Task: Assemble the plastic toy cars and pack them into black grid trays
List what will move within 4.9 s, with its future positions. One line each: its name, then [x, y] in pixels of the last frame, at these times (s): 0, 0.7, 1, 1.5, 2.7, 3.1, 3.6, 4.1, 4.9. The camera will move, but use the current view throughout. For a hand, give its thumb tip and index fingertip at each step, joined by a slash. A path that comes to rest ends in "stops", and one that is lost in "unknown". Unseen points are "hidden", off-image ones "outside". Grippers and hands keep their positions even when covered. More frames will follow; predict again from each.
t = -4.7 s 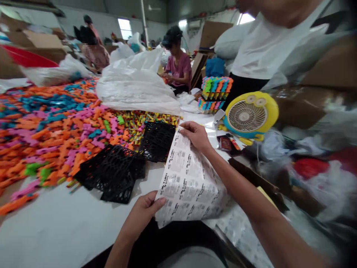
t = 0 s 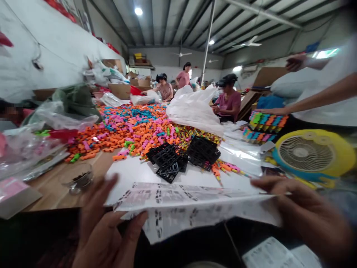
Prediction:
white label sheet with yellow backing: [195, 207] [183, 200] [178, 190] [179, 187] [181, 185] [186, 187] [183, 192] [179, 187] [181, 193]
black grid tray: [163, 156] [163, 156] [163, 156] [163, 156] [163, 156] [163, 156] [163, 156] [157, 142] [142, 145]
white printed sticker: hidden [169, 178] [165, 169] [165, 166] [165, 147] [167, 151] [166, 154] [155, 140] [142, 146]
left hand: [145, 213]/[135, 209] [164, 175]/[159, 179] [163, 166]/[163, 168] [162, 162]/[163, 170] [168, 167]/[169, 170] [169, 172]/[170, 173] [168, 176]/[171, 177] [162, 173]/[166, 174] [166, 169]/[170, 173]
right hand: [272, 195]/[273, 198] [168, 174]/[166, 171] [167, 168]/[164, 165] [170, 167]/[165, 165] [170, 152]/[170, 148] [170, 153]/[171, 150] [172, 151]/[175, 146] [163, 134]/[166, 135] [173, 168]/[169, 168]

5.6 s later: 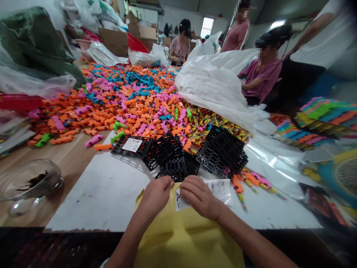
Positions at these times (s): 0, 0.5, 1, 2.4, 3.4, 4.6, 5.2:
white label sheet with yellow backing: [190, 227] [190, 219] [181, 211] [181, 211] [182, 222] [197, 193] [181, 207]
black grid tray: [163, 150] [163, 150] [158, 136] [150, 144] [118, 149] [110, 175] [110, 175]
white printed sticker: [185, 198] [226, 183] [184, 153] [157, 150] [111, 145] [103, 174] [103, 174]
white printed sticker: hidden [205, 185] hidden hidden [200, 185] [201, 191] [196, 154]
left hand: [170, 182]/[171, 191] [168, 169]/[165, 164] [150, 148]/[152, 142] [145, 155]/[146, 160] [122, 159]/[114, 154] unknown
right hand: [187, 198]/[179, 195] [232, 171]/[231, 171] [185, 153]/[192, 144] [151, 157]/[158, 134] [195, 180]/[190, 171] [206, 186]/[197, 182] [211, 145]/[211, 146]

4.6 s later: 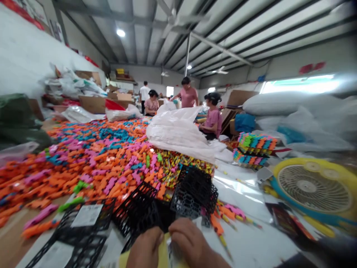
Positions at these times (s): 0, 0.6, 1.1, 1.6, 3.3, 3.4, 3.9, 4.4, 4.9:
white label sheet with yellow backing: [167, 257] outside outside outside outside outside outside outside outside
black grid tray: [136, 208] [136, 208] [141, 204] [123, 205] hidden [70, 225] stops
white printed sticker: [176, 252] [165, 205] [168, 189] [151, 206] hidden [68, 220] stops
white printed sticker: hidden [159, 242] [149, 234] [149, 234] [172, 224] [175, 227] [181, 240] [187, 242] [189, 245]
right hand: [177, 243]/[170, 240] [170, 194]/[172, 194] [168, 187]/[172, 183] [152, 204]/[156, 194] [174, 214]/[170, 212] [176, 223]/[174, 221] [181, 228]/[176, 225] [190, 235]/[179, 227] [191, 238]/[180, 233]

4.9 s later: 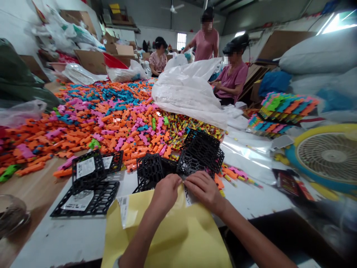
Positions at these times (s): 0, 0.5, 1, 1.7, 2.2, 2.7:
white label sheet with yellow backing: [166, 231] [165, 232] [161, 235] [147, 226] stops
black grid tray: [150, 171] [150, 171] [150, 171] [142, 172] [149, 175] [145, 174]
white printed sticker: [189, 195] [188, 197] [169, 171] [147, 175] [152, 177] [149, 178]
left hand: [177, 180]/[181, 186] [174, 182]/[178, 185] [178, 193]/[178, 184] [151, 187]/[147, 176] [160, 200]/[161, 186] [158, 189]/[143, 171]
right hand: [191, 189]/[182, 185] [201, 197]/[194, 200] [174, 162]/[173, 160] [151, 174]/[143, 169] [153, 161]/[151, 156] [148, 156]/[147, 155]

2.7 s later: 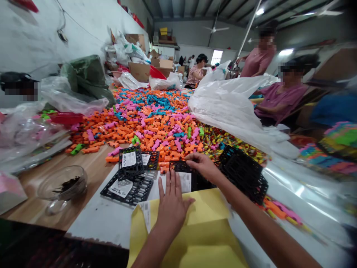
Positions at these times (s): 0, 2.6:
white label sheet with yellow backing: [187, 231] [211, 241]
black grid tray: [183, 177] [101, 167]
white printed sticker: [184, 182] [102, 166]
left hand: [192, 196]/[182, 174] [178, 232]/[180, 222]
right hand: [187, 161]/[186, 159] [234, 218]/[227, 211]

